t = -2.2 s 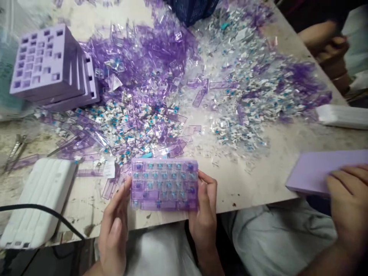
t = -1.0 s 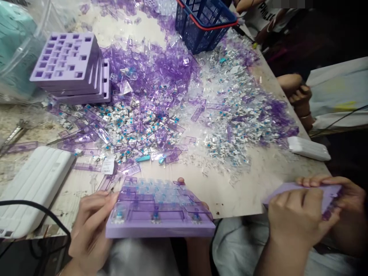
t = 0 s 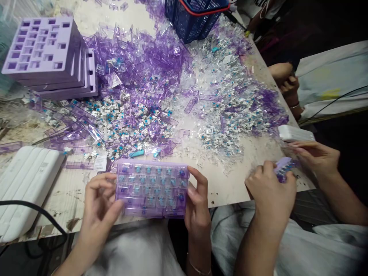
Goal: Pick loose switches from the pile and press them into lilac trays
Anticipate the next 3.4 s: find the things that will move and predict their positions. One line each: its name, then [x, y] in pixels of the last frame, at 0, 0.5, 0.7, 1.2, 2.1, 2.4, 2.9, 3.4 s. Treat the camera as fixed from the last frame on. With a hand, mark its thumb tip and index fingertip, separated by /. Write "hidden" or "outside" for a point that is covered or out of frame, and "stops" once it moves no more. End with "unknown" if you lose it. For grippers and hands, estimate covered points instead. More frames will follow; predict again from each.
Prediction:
assembled lilac keyboard with clear keycaps: [152, 189] [146, 186] [144, 187] [145, 188] [137, 195] [147, 187] [145, 186] [140, 190]
left hand: [119, 199]/[115, 187] [140, 198]/[121, 178] [140, 194]/[118, 178] [139, 192]/[118, 182] [97, 169]/[116, 161] [113, 172]/[122, 179] [112, 170]/[115, 172] [115, 181]/[120, 174]
right hand: [295, 165]/[264, 165] [145, 205]/[183, 159] [249, 178]/[225, 163] [289, 171]/[266, 174] [285, 171]/[275, 169] [289, 173]/[276, 171] [289, 174]/[275, 176] [286, 168]/[276, 170]

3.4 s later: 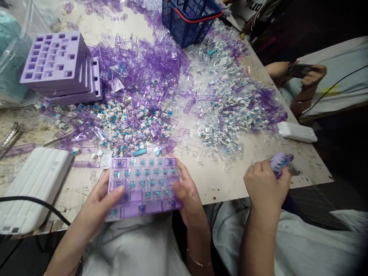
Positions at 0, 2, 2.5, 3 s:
lilac tray with square sockets: [53, 58] [29, 50] [33, 49] [176, 193]
left hand: [121, 175]/[125, 171] [58, 88]/[39, 70] [68, 72]/[55, 59] [140, 242]/[163, 227]

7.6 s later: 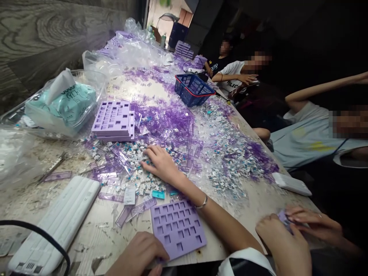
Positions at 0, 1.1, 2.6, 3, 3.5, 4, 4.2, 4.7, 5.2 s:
lilac tray with square sockets: [178, 228] [181, 227] [181, 227] [181, 227] [181, 235] [171, 226] [170, 218] [169, 217] [165, 218]
teal keycap: [158, 195] [174, 180] [191, 166] stops
small white paper label: [130, 195] [130, 195] [151, 198] hidden hidden hidden hidden hidden hidden
left hand: [156, 262]/[168, 262] [132, 215]/[139, 203] [126, 217]/[138, 209] [126, 216]/[137, 207] [176, 273]/[186, 257] [160, 255]/[175, 243] [157, 248]/[168, 237] [152, 240]/[161, 228] [154, 239]/[160, 229]
right hand: [142, 162]/[143, 155] [174, 181]/[178, 185] [155, 199]/[158, 195] [154, 90]/[147, 70] [162, 190]/[160, 184] [165, 191]/[164, 191] [171, 191]/[164, 188] [154, 200]/[152, 202] [153, 199]/[152, 202]

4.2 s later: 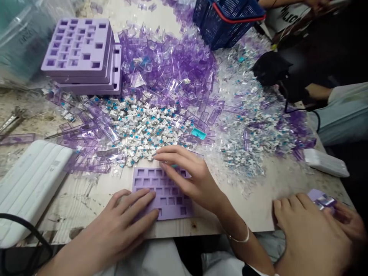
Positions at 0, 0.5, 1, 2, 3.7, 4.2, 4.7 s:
lilac tray with square sockets: [162, 192] [160, 193] [157, 193] [160, 191] [139, 235] [162, 221] [163, 226]
white switch with blue stem: hidden [138, 170] [139, 171] [140, 171] [150, 189] [154, 184] [141, 198]
left hand: [143, 223]/[158, 213] [138, 216]/[149, 204] [140, 215]/[148, 205] [139, 214]/[149, 203] [126, 227]/[124, 240] [111, 266]/[107, 260] [136, 222]/[142, 206]
right hand: [164, 166]/[154, 162] [142, 175]/[139, 177] [141, 173]/[139, 176] [141, 172]/[144, 176] [141, 203]/[149, 194] [150, 188]/[142, 186] [168, 164]/[161, 166]

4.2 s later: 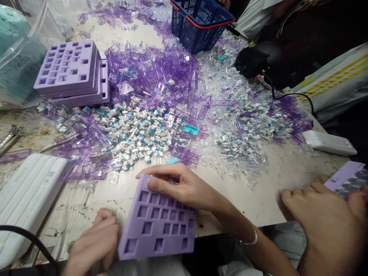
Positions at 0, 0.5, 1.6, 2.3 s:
lilac tray with square sockets: [159, 219] [163, 227] [164, 233] [153, 227]
white switch with blue stem: [147, 182] [139, 200] hidden hidden
white switch with blue stem: hidden hidden [136, 168] [150, 202]
left hand: [106, 273]/[105, 271] [135, 227]/[141, 209] [136, 225]/[145, 205] [134, 225]/[140, 205]
right hand: [143, 185]/[136, 185] [160, 161]/[155, 164] [143, 174]/[135, 172] [153, 204]/[149, 203]

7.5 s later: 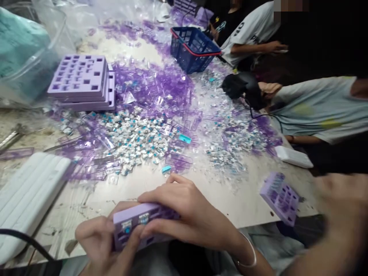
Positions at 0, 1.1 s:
white switch with blue stem: [127, 227] [124, 206]
white switch with blue stem: [144, 219] [140, 200]
left hand: [128, 225]/[123, 228] [134, 207]/[126, 190]
right hand: [141, 233]/[139, 204] [135, 205]/[144, 194]

